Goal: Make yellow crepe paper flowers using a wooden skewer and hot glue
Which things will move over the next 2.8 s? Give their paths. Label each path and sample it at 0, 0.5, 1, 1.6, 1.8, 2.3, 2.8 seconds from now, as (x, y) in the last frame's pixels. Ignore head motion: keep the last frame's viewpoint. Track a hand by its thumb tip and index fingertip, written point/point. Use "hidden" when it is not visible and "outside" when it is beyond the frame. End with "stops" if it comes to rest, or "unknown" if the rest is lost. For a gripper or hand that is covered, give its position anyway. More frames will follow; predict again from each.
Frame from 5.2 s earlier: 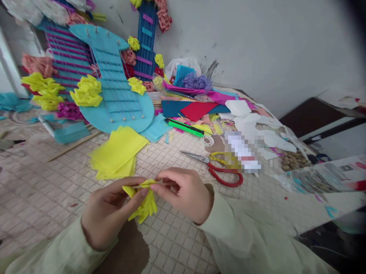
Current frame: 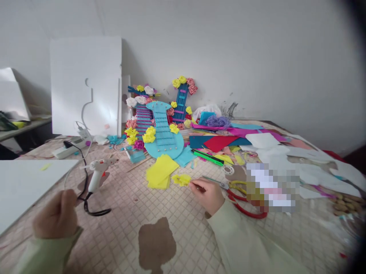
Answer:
white hot glue gun: (98, 172) (98, 171) (150, 227) (163, 223) stops

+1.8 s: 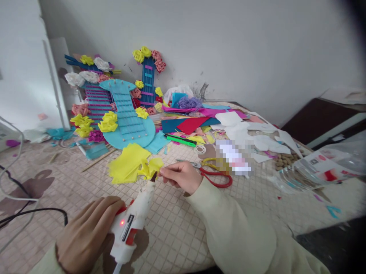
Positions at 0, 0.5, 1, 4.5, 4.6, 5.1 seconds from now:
yellow crepe paper flower: (151, 167) (151, 168) (151, 168) (159, 163) (157, 167) (154, 175)
wooden skewer: (166, 173) (166, 173) (165, 174) hidden hidden (178, 173)
white hot glue gun: (133, 219) (133, 218) (133, 219) (36, 169) (36, 169) hidden
right hand: (159, 170)/(158, 177) (159, 171)/(159, 178) (160, 172)/(158, 177) (167, 165)/(168, 173) (165, 168)/(166, 175) (163, 173)/(163, 181)

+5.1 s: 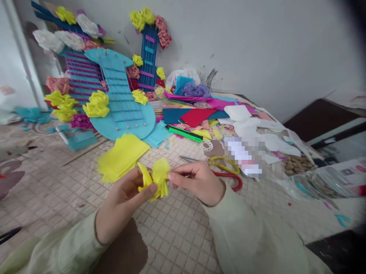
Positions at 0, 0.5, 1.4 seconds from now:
wooden skewer: (186, 177) (181, 181) (179, 182)
right hand: (167, 177)/(167, 186) (165, 179)/(162, 184) (162, 180)/(159, 181)

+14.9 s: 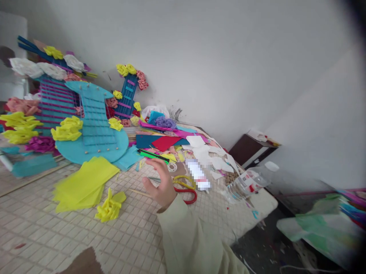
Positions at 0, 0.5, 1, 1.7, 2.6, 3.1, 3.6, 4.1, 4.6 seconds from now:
yellow crepe paper flower: (110, 206) (110, 206) (110, 206) (110, 206) (110, 206) (110, 206) (112, 201) (122, 179) (113, 188)
right hand: (146, 179)/(146, 163) (145, 180)/(145, 164) (118, 204)/(110, 199) (65, 231)/(70, 229) (189, 182)/(190, 184) unknown

